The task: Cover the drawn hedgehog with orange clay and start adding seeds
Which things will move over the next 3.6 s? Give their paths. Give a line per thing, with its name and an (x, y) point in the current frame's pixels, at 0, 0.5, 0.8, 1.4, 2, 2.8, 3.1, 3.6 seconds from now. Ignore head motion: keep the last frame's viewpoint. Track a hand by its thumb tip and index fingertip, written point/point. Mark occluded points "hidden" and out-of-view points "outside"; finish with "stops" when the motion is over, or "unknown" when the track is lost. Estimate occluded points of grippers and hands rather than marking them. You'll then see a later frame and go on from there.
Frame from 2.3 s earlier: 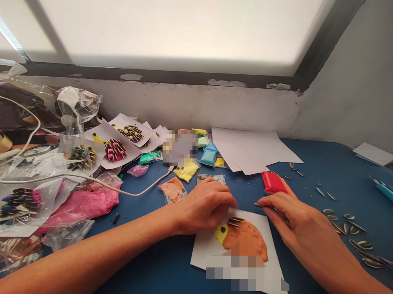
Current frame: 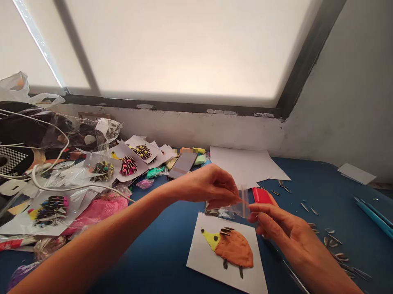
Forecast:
small clear zip bag with dark contents: (228, 206) (250, 207) (247, 207) (249, 209) (252, 213) (252, 215) (256, 214) (220, 200)
left hand: (242, 201)/(234, 204) (250, 218)/(242, 213) (246, 212)/(243, 217) (254, 211)/(247, 218) (254, 218)/(251, 223) (267, 207)/(244, 218) (268, 213)/(252, 220) (238, 185)/(229, 189)
right hand: (258, 211)/(247, 211) (262, 208)/(265, 230) (258, 210)/(255, 221) (260, 208)/(259, 222) (260, 210)/(262, 217) (255, 225)/(250, 211) (257, 222)/(255, 216) (263, 215)/(264, 218)

